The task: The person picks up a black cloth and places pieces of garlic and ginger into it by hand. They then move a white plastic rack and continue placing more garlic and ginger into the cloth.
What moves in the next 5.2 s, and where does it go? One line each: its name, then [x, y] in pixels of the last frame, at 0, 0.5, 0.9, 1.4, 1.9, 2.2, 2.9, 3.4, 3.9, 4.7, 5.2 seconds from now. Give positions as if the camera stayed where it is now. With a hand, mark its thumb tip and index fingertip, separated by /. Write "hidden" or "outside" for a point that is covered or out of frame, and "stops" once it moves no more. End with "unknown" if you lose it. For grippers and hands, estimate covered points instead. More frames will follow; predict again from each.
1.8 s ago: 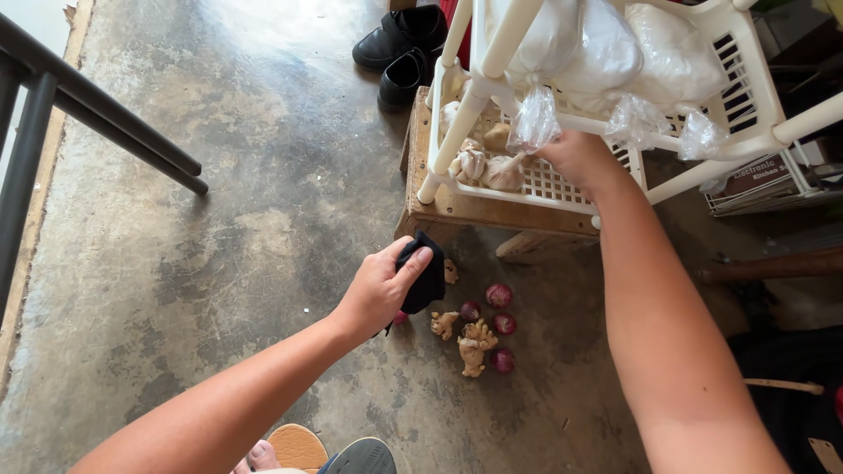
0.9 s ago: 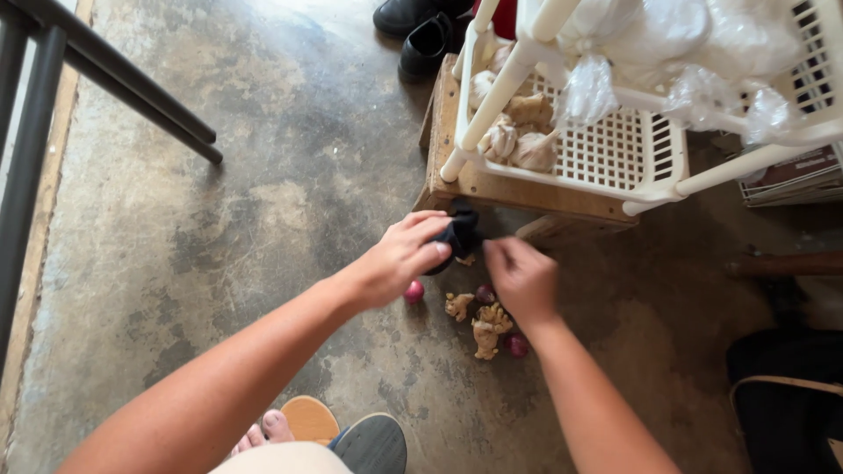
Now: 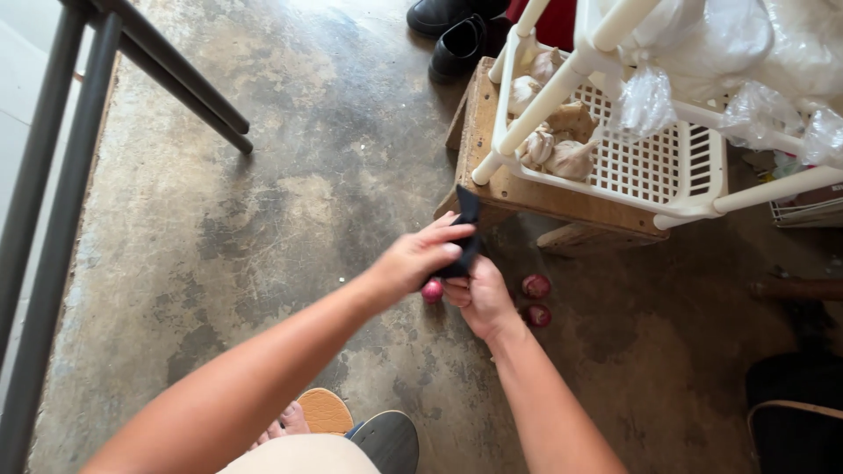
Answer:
black cloth: [461, 240] [445, 232] [455, 247] [425, 229] [443, 264] [432, 261] [428, 262] [450, 270] [447, 242] [451, 256] [451, 255]
small ginger piece: [470, 248] [452, 242] [454, 239] [457, 235] [443, 244] [436, 249] [449, 246] [529, 201] [617, 152] hidden hidden
left hand: [459, 248]/[475, 227] [442, 199]/[456, 204] [472, 247]/[475, 221] [412, 183]/[445, 192] [455, 226]/[470, 223] [424, 212]/[439, 211] [435, 211]/[441, 233] [483, 229]/[486, 244] [463, 193]/[466, 210] [467, 217]/[468, 231] [458, 222]/[476, 235]
right hand: [465, 243]/[462, 262] [463, 249]/[448, 245] [454, 257]/[467, 245] [455, 252]/[472, 229] [447, 267]/[454, 241] [435, 264]/[447, 240] [442, 261]/[456, 230] [473, 261]/[477, 239] [598, 161]/[624, 155] [611, 120]/[618, 93] [631, 114]/[634, 92]

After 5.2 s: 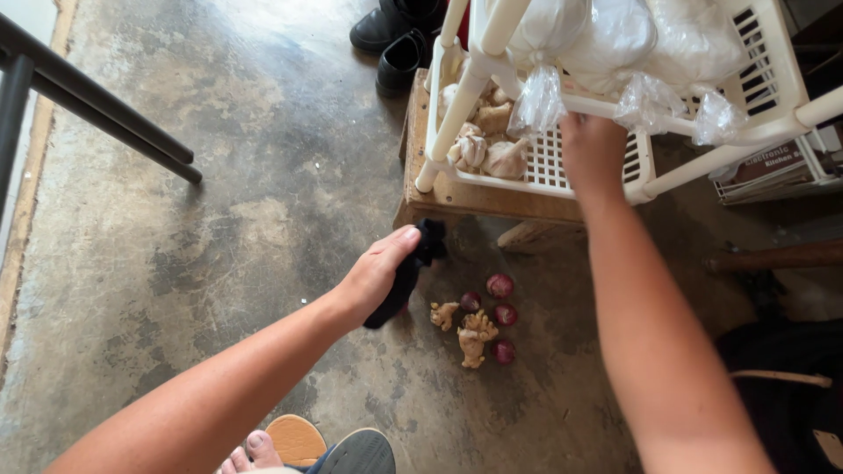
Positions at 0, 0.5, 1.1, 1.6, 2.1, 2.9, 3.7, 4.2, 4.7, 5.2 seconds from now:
black cloth: [408, 270] [403, 276] [385, 262] [437, 269] [431, 267] [400, 230] [412, 262] [409, 267] [413, 222] [463, 235]
branched ginger piece: [443, 315] [443, 315] [437, 291] hidden hidden [437, 244] [435, 261] [431, 257] [426, 253] [474, 220]
left hand: [411, 237]/[432, 247] [405, 232]/[420, 247] [351, 255]/[377, 223] [428, 267]/[435, 248] [431, 263]/[431, 252] [388, 222]/[398, 217] [423, 253]/[418, 242] [426, 243]/[419, 242] [410, 227]/[412, 223] [454, 265]/[466, 246]
right hand: [565, 117]/[566, 96] [450, 291]/[456, 293] [448, 279]/[428, 291] [449, 266]/[432, 268] [438, 269]/[432, 263] [459, 241]/[453, 264] [433, 267]/[431, 249] [432, 270]/[427, 245] [434, 253]/[430, 268] [453, 254]/[451, 265]

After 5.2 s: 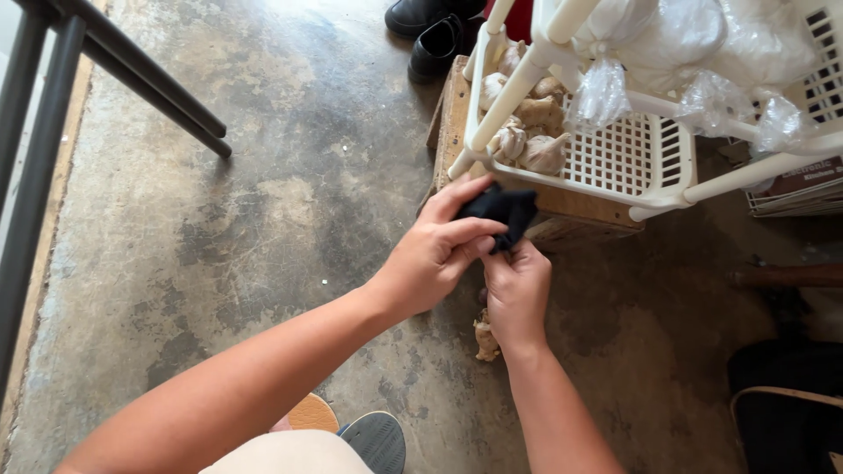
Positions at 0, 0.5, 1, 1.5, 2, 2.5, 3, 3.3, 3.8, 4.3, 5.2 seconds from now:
black cloth: [501, 215] [449, 215] [465, 249] [469, 264] [440, 248] [388, 275] [383, 284] [380, 289] [397, 277] [455, 233] [413, 261]
branched ginger piece: [508, 202] [562, 171] hidden hidden hidden hidden hidden hidden hidden hidden hidden
thick ginger piece: [486, 341] [486, 341] [486, 341] [486, 341] [486, 341] [486, 341] [486, 341] [486, 341] [474, 339] [455, 275] [434, 264]
white garlic peel scrap: hidden hidden hidden hidden hidden hidden [449, 287] [428, 283] [420, 294] stops
left hand: [489, 245]/[503, 226] [436, 178]/[447, 178] [475, 212]/[477, 210] [476, 229]/[476, 228] [442, 233]/[452, 204] [411, 234]/[409, 230] [411, 246]/[404, 239] [414, 252]/[415, 250] [424, 238]/[435, 238] [432, 253]/[444, 238] [422, 265]/[427, 240]
right hand: [484, 235]/[479, 246] [572, 192]/[564, 195] [607, 113]/[611, 116] [583, 97]/[587, 97] [550, 189]/[550, 207] [450, 263]/[442, 276] [466, 254]/[443, 253] [462, 257]/[450, 245] [470, 346]/[478, 323] [468, 266]/[463, 256] [445, 271]/[443, 262]

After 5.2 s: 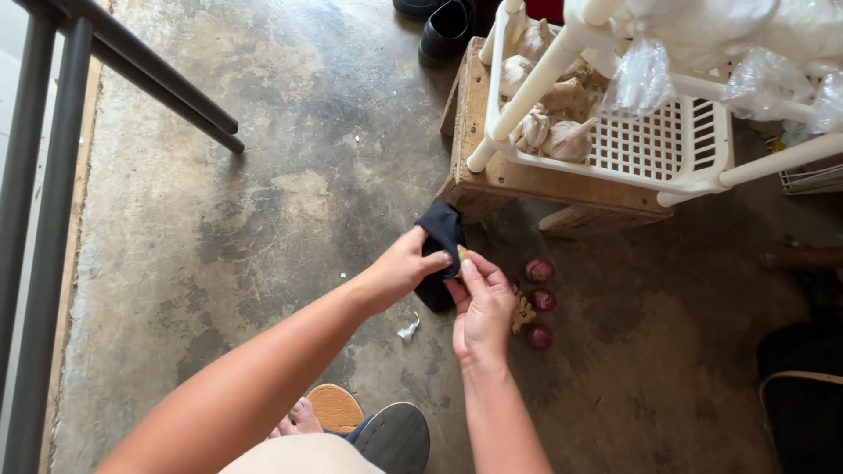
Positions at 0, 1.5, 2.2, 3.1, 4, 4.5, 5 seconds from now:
black cloth: [440, 253] [466, 251] [431, 236] [452, 274] [425, 269] [454, 268] [434, 259]
thick ginger piece: [462, 255] [492, 247] [458, 258] hidden [460, 250] [488, 247] [649, 122]
left hand: [449, 256]/[453, 232] [477, 286]/[483, 260] [426, 200]/[441, 203] [471, 256]/[477, 237] [422, 194]/[446, 203] [475, 216]/[470, 226] [454, 189]/[453, 214]
right hand: [473, 262]/[470, 253] [502, 243]/[494, 228] [478, 246]/[460, 228] [488, 251]/[473, 238] [490, 257]/[490, 246] [505, 249]/[503, 238] [662, 141]/[699, 127]

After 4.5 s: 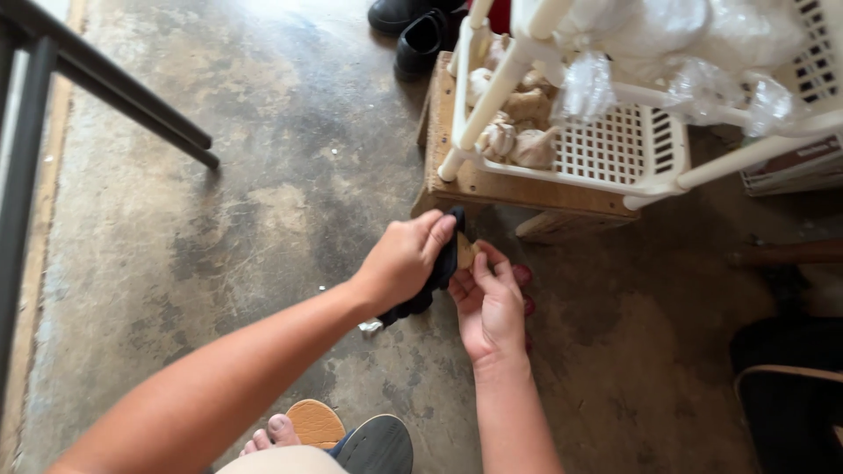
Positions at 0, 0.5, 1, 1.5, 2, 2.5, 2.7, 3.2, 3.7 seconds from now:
black cloth: [432, 274] [411, 265] [412, 273] [424, 278] [429, 274] [453, 247] [463, 246] [408, 240] [442, 232]
thick ginger piece: [465, 252] [616, 125] [600, 117] [582, 109] stops
knobbly ginger cluster: [502, 310] [502, 310] [502, 310] [502, 310] [489, 306] [476, 280] [466, 274] [434, 254] hidden
left hand: [451, 221]/[446, 231] [428, 195]/[429, 220] [428, 218]/[431, 239] [433, 227]/[438, 244] [432, 234]/[437, 228] [441, 258]/[448, 247] [464, 285]/[477, 257] [402, 187]/[413, 194] [442, 233]/[440, 225]
right hand: [483, 252]/[480, 241] [629, 143]/[663, 129] [590, 100]/[599, 104] [555, 176]/[564, 175] [486, 311]/[502, 296] [479, 272]/[472, 268] [474, 256]/[460, 248] [461, 246]/[440, 238] [439, 252]/[425, 231]

